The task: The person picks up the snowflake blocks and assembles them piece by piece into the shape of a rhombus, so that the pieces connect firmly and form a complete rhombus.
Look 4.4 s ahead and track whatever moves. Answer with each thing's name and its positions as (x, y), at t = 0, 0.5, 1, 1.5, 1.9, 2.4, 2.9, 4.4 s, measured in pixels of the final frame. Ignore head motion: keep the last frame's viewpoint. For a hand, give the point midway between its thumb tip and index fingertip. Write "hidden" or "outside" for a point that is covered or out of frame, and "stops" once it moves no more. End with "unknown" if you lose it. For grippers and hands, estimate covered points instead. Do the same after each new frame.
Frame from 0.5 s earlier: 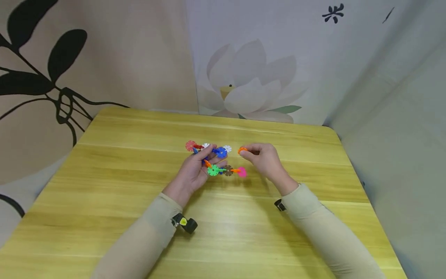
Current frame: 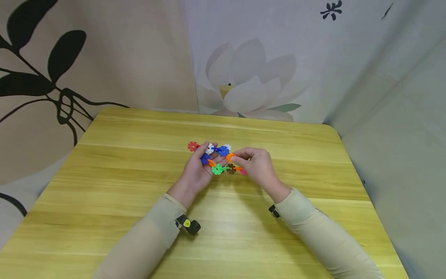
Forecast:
multicolored snowflake block assembly: (215, 159) (216, 158) (220, 159) (221, 170) (221, 182) (223, 184) (220, 183) (220, 177)
orange snowflake block: (231, 157) (232, 156) (236, 155) (236, 160) (231, 166) (231, 168) (228, 166) (221, 163)
left hand: (209, 143) (213, 144) (207, 143) (207, 150) (221, 164) (224, 164) (223, 164) (218, 161)
right hand: (227, 158) (229, 160) (233, 158) (232, 161) (228, 167) (228, 169) (224, 167) (233, 148)

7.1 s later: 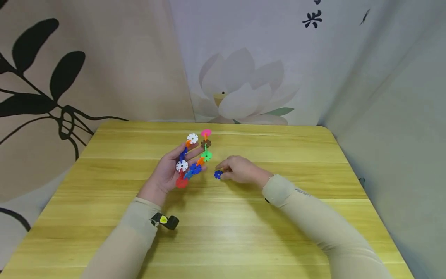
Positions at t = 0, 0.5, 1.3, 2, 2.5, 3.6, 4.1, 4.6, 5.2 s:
multicolored snowflake block assembly: (194, 158) (211, 168) (225, 183) (225, 184) (222, 180) (227, 183) (228, 184) stops
orange snowflake block: (188, 145) (206, 155) (224, 167) (224, 167) (220, 165) (226, 169) (227, 170) stops
white snowflake block: (192, 139) (210, 149) (228, 162) (229, 164) (226, 161) (231, 166) (233, 167) stops
dark blue snowflake block: (218, 175) (239, 172) (238, 155) (234, 161) (232, 157) (239, 162) (240, 164) stops
left hand: (189, 143) (206, 153) (223, 167) (223, 167) (220, 164) (225, 169) (226, 172) (225, 174) (226, 176)
right hand: (215, 173) (234, 174) (234, 153) (230, 162) (236, 146) (240, 156) stops

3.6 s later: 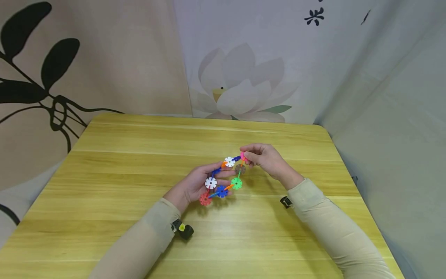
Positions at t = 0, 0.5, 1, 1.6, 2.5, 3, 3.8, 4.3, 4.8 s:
multicolored snowflake block assembly: (224, 179) (225, 180) (225, 181) (225, 183) (227, 182) (229, 187) (228, 189) (227, 190) (225, 192)
white snowflake block: (229, 162) (231, 163) (230, 164) (230, 166) (231, 165) (230, 168) (227, 170) stops
dark blue snowflake block: (237, 158) (238, 160) (237, 160) (236, 162) (238, 161) (235, 163) (234, 165) stops
right hand: (238, 152) (239, 153) (237, 154) (236, 153) (239, 153) (235, 155) (233, 156) (234, 157) (232, 160)

